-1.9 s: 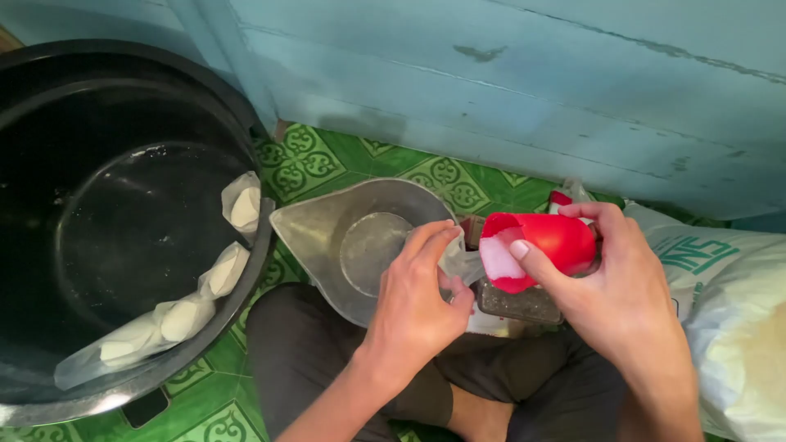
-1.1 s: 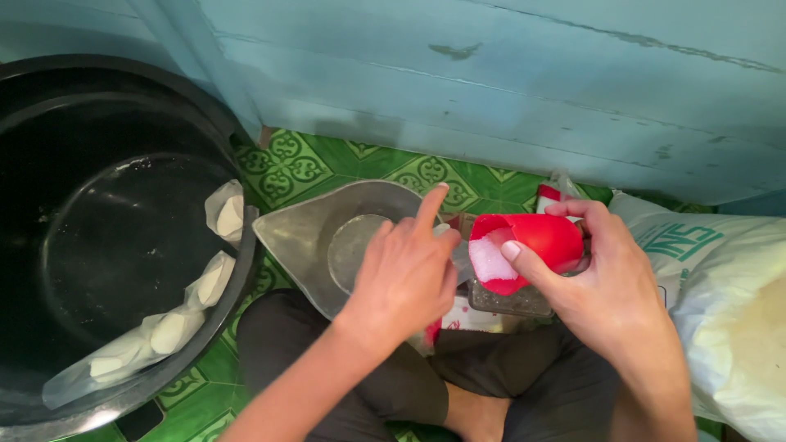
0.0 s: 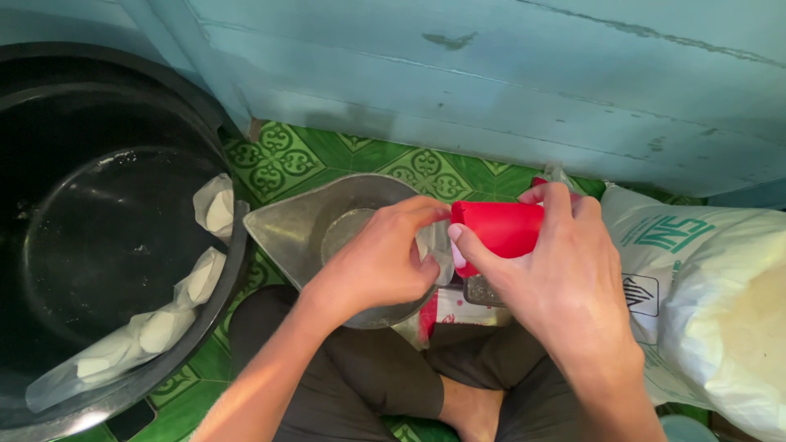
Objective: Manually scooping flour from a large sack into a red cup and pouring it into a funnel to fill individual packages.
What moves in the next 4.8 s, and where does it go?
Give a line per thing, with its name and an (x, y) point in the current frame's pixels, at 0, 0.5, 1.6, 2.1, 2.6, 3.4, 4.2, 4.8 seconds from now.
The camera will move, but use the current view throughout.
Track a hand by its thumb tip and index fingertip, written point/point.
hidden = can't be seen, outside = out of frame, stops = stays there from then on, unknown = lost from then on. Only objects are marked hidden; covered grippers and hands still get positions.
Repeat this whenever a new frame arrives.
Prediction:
red plastic cup: (499, 233) (489, 232) (483, 236) (485, 237) (515, 236) (511, 241) (482, 233) (472, 230)
left hand: (428, 256)/(448, 220) (421, 254)/(447, 216) (422, 255)/(443, 215) (417, 260)/(442, 220) (411, 266)/(430, 245) (424, 254)/(427, 216) (417, 270)/(431, 215) (436, 273)/(428, 212)
right hand: (462, 236)/(539, 201) (449, 235)/(531, 203) (437, 241)/(526, 208) (452, 241)/(530, 208) (509, 232)/(560, 222) (503, 240)/(551, 221) (446, 241)/(522, 202) (436, 243)/(510, 199)

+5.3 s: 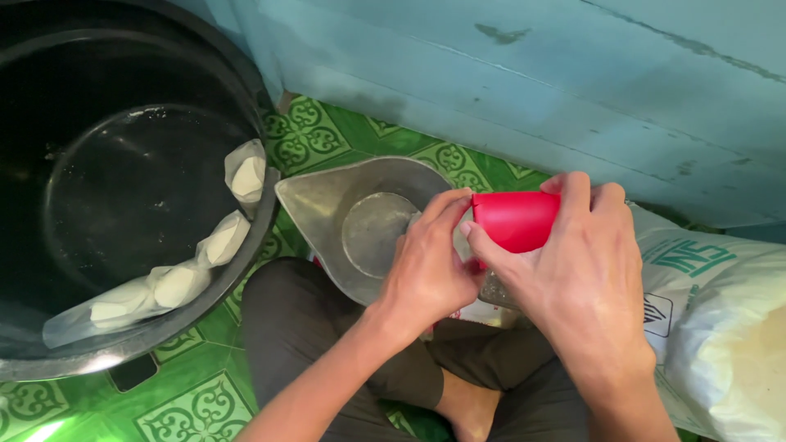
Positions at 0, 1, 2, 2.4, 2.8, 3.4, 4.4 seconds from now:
red plastic cup: (516, 221) (512, 222) (549, 230) (534, 227) (516, 225) (508, 222) (515, 224)
right hand: (479, 232)/(555, 194) (478, 234)/(552, 194) (555, 231)/(587, 210) (502, 237)/(572, 193) (476, 240)/(553, 189) (468, 242)/(545, 187) (473, 241)/(551, 189)

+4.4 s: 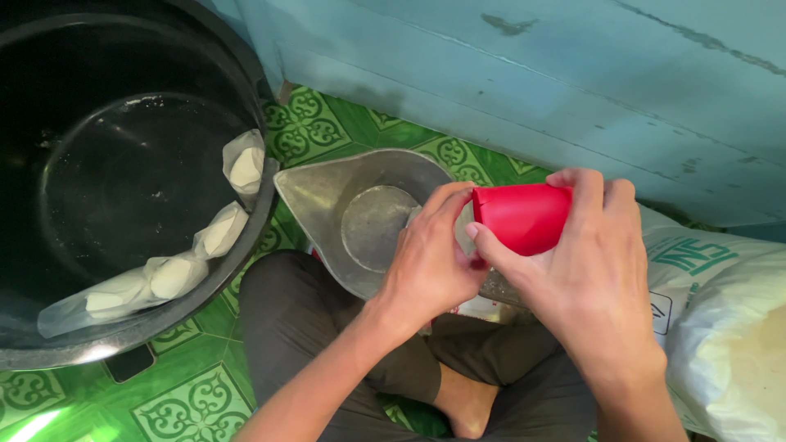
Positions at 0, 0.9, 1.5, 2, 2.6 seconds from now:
red plastic cup: (522, 219) (548, 230) (591, 266) (570, 281) (608, 299)
small clear plastic bag: (464, 231) (483, 232) (504, 244) (482, 242) (463, 230)
left hand: (476, 254)/(475, 196) (475, 258)/(481, 196) (477, 225)/(517, 203) (496, 201)/(509, 208) (518, 377)/(525, 365)
right hand: (478, 236)/(560, 183) (586, 231)/(576, 209) (642, 272)/(597, 248) (617, 286)/(574, 262) (652, 307)/(609, 269)

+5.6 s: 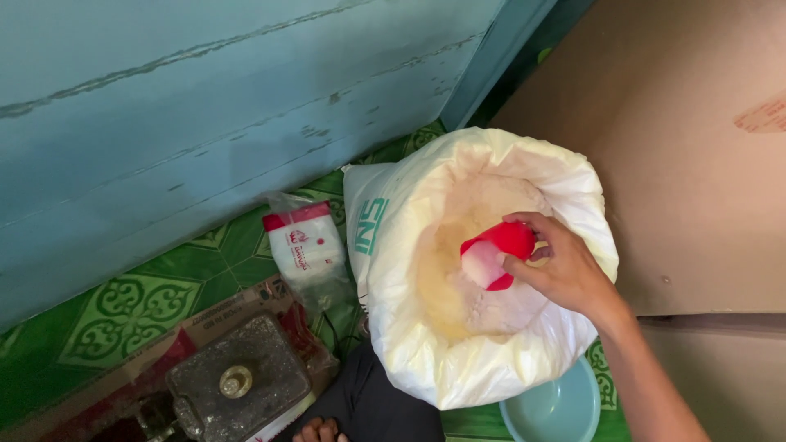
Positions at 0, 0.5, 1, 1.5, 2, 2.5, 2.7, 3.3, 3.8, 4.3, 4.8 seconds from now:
red plastic cup: (496, 254) (507, 234) (501, 231) (473, 249) (481, 256) (494, 261) (498, 263) (498, 268) (507, 274) (470, 359) outside
left hand: (342, 427)/(334, 424) (343, 428)/(336, 421) (342, 428)/(333, 420) (343, 428)/(334, 420) (343, 427)/(334, 420) (340, 431)/(331, 422) (344, 431)/(334, 423) (348, 430)/(337, 418) (349, 424)/(341, 415) (364, 425)/(353, 419) outside
right hand: (508, 263)/(509, 224) (497, 268)/(517, 206) (491, 265)/(516, 202) (462, 282)/(481, 222) (487, 266)/(496, 225) (511, 262)/(505, 229) (518, 261)/(510, 230) (521, 254)/(506, 239) (527, 261)/(513, 245) (491, 341)/(467, 313) outside/(311, 381)

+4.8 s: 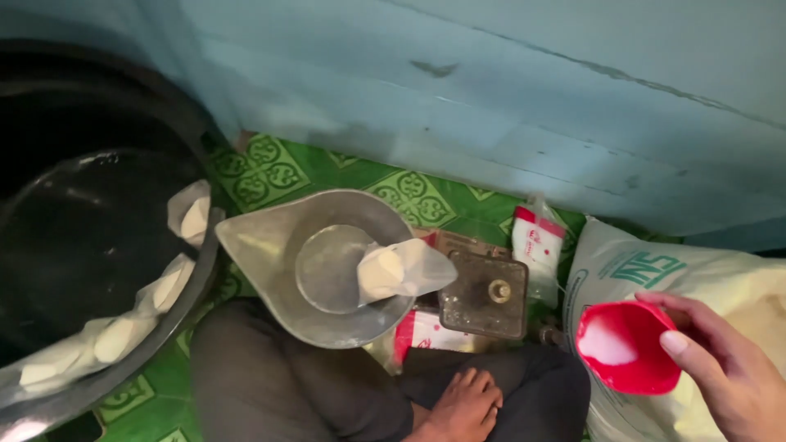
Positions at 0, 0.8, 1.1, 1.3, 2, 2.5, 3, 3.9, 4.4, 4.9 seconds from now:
red plastic cup: (629, 347) (470, 237) (462, 237) (455, 235) (450, 229) (449, 229) (447, 229) (447, 230) (448, 229) (457, 227)
left hand: (493, 411)/(495, 406) (396, 311)/(414, 267) (406, 308)/(416, 279) (407, 308)/(417, 280) (402, 305)/(411, 278) (402, 305)/(412, 281) stops
right hand: (670, 339)/(646, 302) (473, 258)/(482, 191) (455, 267)/(474, 194) (444, 274)/(465, 195) (437, 278)/(457, 190) (436, 277)/(455, 188) (438, 275)/(453, 187) (432, 277)/(453, 189) (432, 273)/(455, 188) (442, 274)/(466, 188)

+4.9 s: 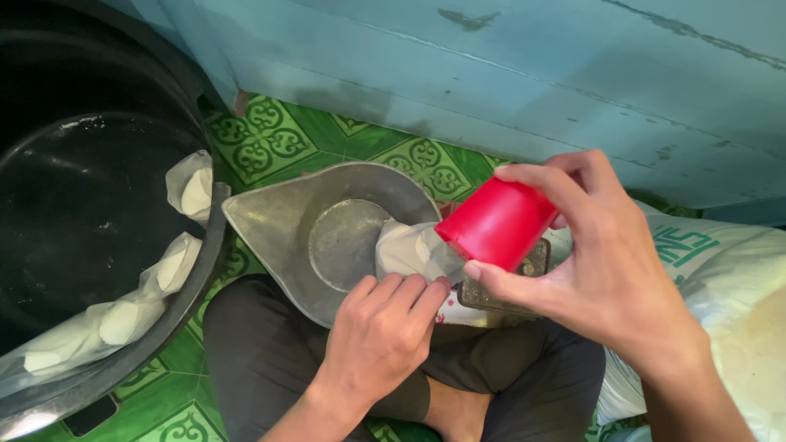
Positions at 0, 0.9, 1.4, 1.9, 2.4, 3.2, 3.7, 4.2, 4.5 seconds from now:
red plastic cup: (496, 222) (478, 229) (478, 230) (499, 222) (485, 231) (521, 240) (566, 295) (571, 360) (591, 355)
small clear plastic bag: (414, 250) (408, 251) (408, 251) (413, 250) (411, 251) (434, 254) stops
left hand: (433, 306)/(445, 278) (436, 306)/(444, 278) (436, 304)/(441, 285) (434, 304)/(444, 281) (435, 304)/(444, 283) (404, 334)/(410, 329) (475, 418)/(472, 395) (481, 356)/(464, 349) (461, 339)/(455, 339)
right hand: (478, 276)/(507, 176) (459, 278)/(489, 181) (460, 274)/(487, 182) (480, 269)/(514, 175) (469, 281)/(494, 186) (560, 241)/(542, 188) (617, 290)/(561, 254) (613, 376)/(562, 319) (629, 371)/(583, 314)

